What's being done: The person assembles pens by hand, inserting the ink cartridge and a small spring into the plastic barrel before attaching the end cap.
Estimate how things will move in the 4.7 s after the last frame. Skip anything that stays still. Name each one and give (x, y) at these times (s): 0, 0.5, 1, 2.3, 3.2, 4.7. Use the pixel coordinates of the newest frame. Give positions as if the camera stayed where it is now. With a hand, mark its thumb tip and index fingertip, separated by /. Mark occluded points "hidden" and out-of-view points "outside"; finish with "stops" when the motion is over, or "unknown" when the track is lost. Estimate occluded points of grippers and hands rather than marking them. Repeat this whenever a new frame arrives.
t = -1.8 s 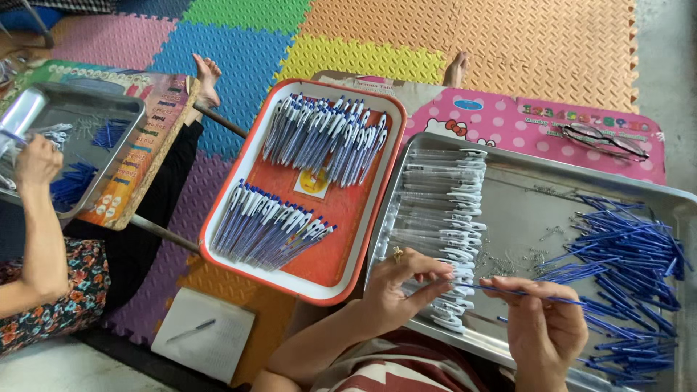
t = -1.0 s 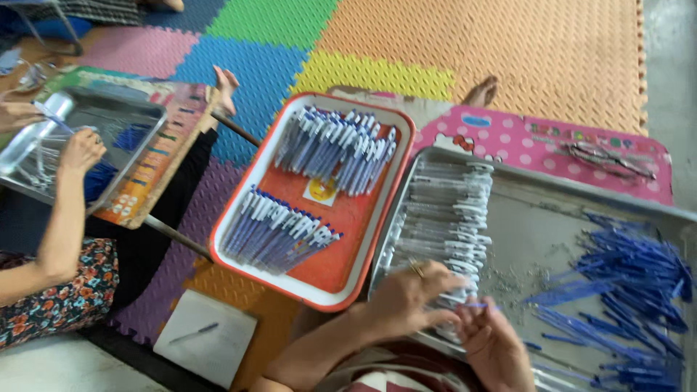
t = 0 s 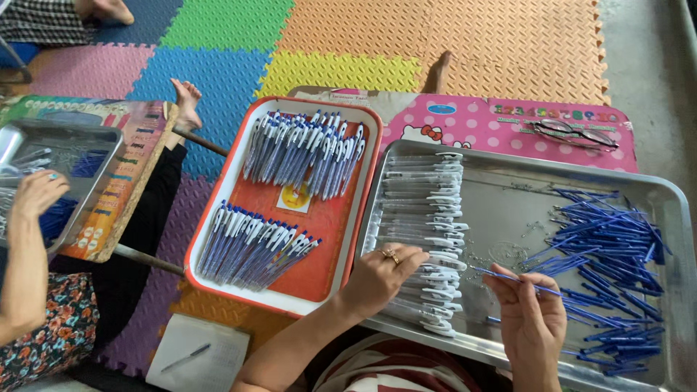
blue ink cartridge: (519, 282) (524, 287) (498, 291) hidden hidden hidden
clear pen barrel with white clip: (429, 257) (435, 260) (432, 281) (372, 280) (380, 292) (441, 293)
left hand: (413, 256)/(426, 253) (417, 260)/(429, 255) (415, 287)/(426, 280) (379, 300)/(372, 280) (383, 307)/(381, 285) (447, 317)/(444, 288)
right hand: (527, 283)/(521, 278) (529, 289)/(520, 285) (506, 293)/(495, 291) (606, 317)/(605, 302) (573, 327)/(572, 309) (483, 327)/(475, 312)

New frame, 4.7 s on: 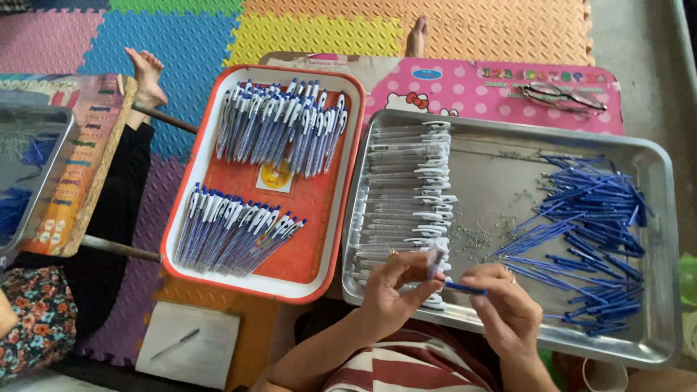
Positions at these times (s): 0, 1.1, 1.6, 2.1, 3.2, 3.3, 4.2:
clear pen barrel with white clip: (432, 267) (436, 286) (444, 281) (439, 273) (439, 274) (434, 283) (339, 216)
blue pen end cap plunger: (465, 289) (496, 269) (476, 253) (471, 243) (464, 250) (474, 273) hidden
left hand: (439, 290)/(436, 262) (428, 296)/(433, 274) (439, 308)/(448, 285) (433, 300)/(442, 281) (430, 291)/(437, 278) (427, 291)/(433, 270) (366, 229)/(363, 216)
right hand: (475, 297)/(466, 283) (509, 269)/(497, 257) (482, 249)/(466, 247) (467, 252)/(452, 247) (432, 281)/(419, 255) (483, 275)/(433, 284) (480, 298)/(496, 256)

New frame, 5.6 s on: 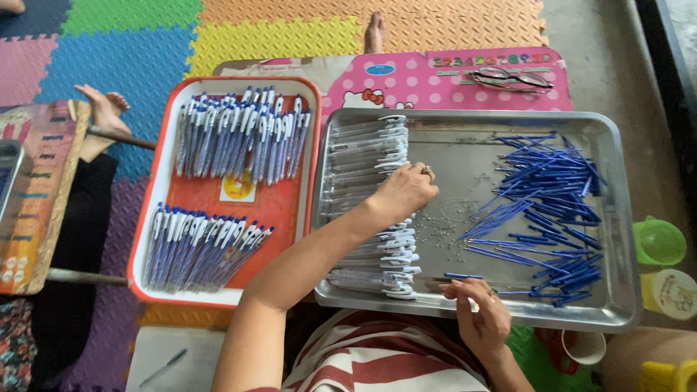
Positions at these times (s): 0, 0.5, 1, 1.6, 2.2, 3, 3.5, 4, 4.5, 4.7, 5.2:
blue ink cartridge: hidden hidden hidden (547, 244) (524, 240) (466, 277) (434, 264) (472, 262) (485, 236) (486, 232) (483, 243)
clear pen barrel with white clip: hidden hidden hidden hidden hidden hidden hidden (370, 170) (376, 186) (390, 209) (396, 221)
small metal spring: hidden hidden (440, 250) (415, 256) (409, 262) (398, 273) (389, 273) (416, 246) (439, 222) (448, 214) (441, 224)
left hand: (422, 193)/(426, 194) (436, 198)/(436, 201) (436, 252)/(442, 245) (408, 264)/(413, 255) (416, 268)/(421, 262) (389, 276)/(393, 268) (405, 278)/(401, 263) (366, 172)/(370, 164) (371, 181)/(381, 175) (385, 207)/(390, 198) (384, 216)/(395, 213)
right hand: (463, 295)/(454, 286) (521, 246)/(517, 240) (541, 230)/(547, 218) (532, 243)/(529, 236) (521, 246)/(517, 246) (483, 279)/(465, 273) (442, 265)/(427, 263) (482, 254)/(479, 253) (496, 242)/(484, 231) (500, 239)/(489, 228) (488, 247)/(477, 235)

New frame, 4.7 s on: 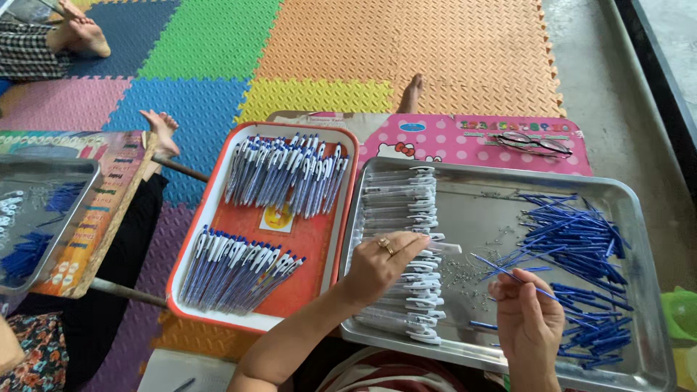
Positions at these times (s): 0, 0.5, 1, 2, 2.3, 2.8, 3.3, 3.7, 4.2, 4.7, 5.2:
blue ink cartridge: (514, 278) (511, 289) (472, 270) hidden hidden hidden hidden hidden hidden hidden hidden
clear pen barrel with white clip: (425, 245) (430, 257) (426, 300) (393, 295) (429, 291) (428, 297) (430, 303) (434, 297) (439, 288) (438, 295) (439, 297)
blue pen end cap plunger: (485, 326) (485, 326) (485, 326) (484, 317) (463, 308) (475, 286) (474, 285) (458, 279) (461, 262) (455, 269) (458, 271)
left hand: (419, 244)/(426, 235) (418, 252)/(430, 248) (419, 315)/(429, 295) (390, 305)/(397, 291) (431, 312)/(432, 286) (426, 312)/(434, 290) (430, 314)/(436, 294) (430, 316)/(435, 292) (425, 320)/(448, 303) (432, 324)/(451, 305) (430, 327)/(443, 299)
right hand: (528, 286)/(517, 273) (516, 293)/(505, 280) (458, 285)/(477, 250) (499, 326)/(502, 321) (482, 319)/(483, 313) (503, 294)/(494, 281) (485, 286)/(479, 277) (464, 276)/(452, 275) (466, 268)/(449, 245) (452, 288)/(435, 258) (431, 311)/(423, 264)

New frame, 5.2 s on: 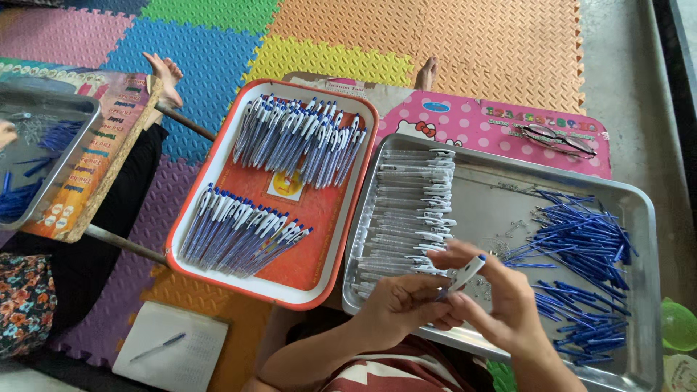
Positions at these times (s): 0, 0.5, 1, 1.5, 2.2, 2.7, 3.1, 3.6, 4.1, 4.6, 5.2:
clear pen barrel with white clip: (457, 281) (456, 282) (452, 303) (395, 219) (344, 144) hidden hidden hidden hidden hidden hidden
blue ink cartridge: hidden hidden hidden hidden hidden hidden hidden hidden (535, 237) (554, 255) (485, 283)
small metal spring: hidden hidden hidden hidden hidden hidden hidden hidden (482, 262) (470, 264) (452, 272)
left hand: (442, 309)/(457, 283) (445, 302)/(458, 286) (438, 322)/(452, 296) (404, 268)/(404, 268) (351, 161)/(348, 145) (460, 256)/(465, 245) (466, 257)/(467, 249) (467, 266)/(475, 260) (477, 265)/(493, 257) (467, 269)/(472, 258) (445, 287)/(453, 259)
right hand: (451, 293)/(447, 245) (454, 288)/(439, 272) (481, 278)/(451, 298) (451, 312)/(461, 267) (495, 324)/(485, 319) (492, 331)/(483, 328) (504, 323)/(494, 320) (539, 249)/(527, 240) (538, 253)/(530, 243) (560, 264)/(561, 258) (508, 289)/(505, 286)

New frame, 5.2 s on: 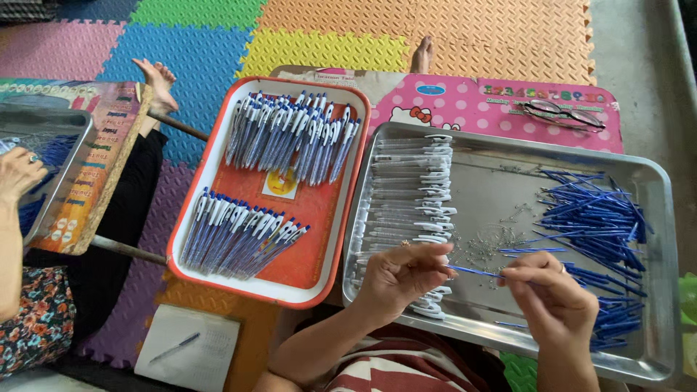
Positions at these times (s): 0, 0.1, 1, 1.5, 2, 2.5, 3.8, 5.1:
blue ink cartridge: (485, 273) (491, 279) (483, 279) (510, 277) (538, 263) (548, 267) hidden hidden
clear pen barrel with white clip: hidden hidden hidden (415, 158) (434, 190) (459, 230) (382, 270) (434, 269)
blue pen end cap plunger: hidden hidden hidden hidden hidden hidden (551, 276) (474, 294)
small metal spring: (448, 265) (450, 269) (446, 281) (477, 264) (502, 251) (502, 249) hidden hidden
left hand: (442, 280)/(448, 251) (440, 277)/(447, 264) (453, 286)/(454, 275) (401, 168)/(425, 151) (435, 189)/(451, 180) (452, 228)/(468, 224) (384, 287)/(385, 268) (447, 290)/(448, 269)
right hand: (510, 278)/(505, 276) (503, 284)/(502, 278) (493, 283)/(481, 278) (525, 280)/(521, 272) (554, 271)/(545, 260) (555, 273)/(548, 264) (546, 280)/(547, 268) (479, 305)/(476, 290)

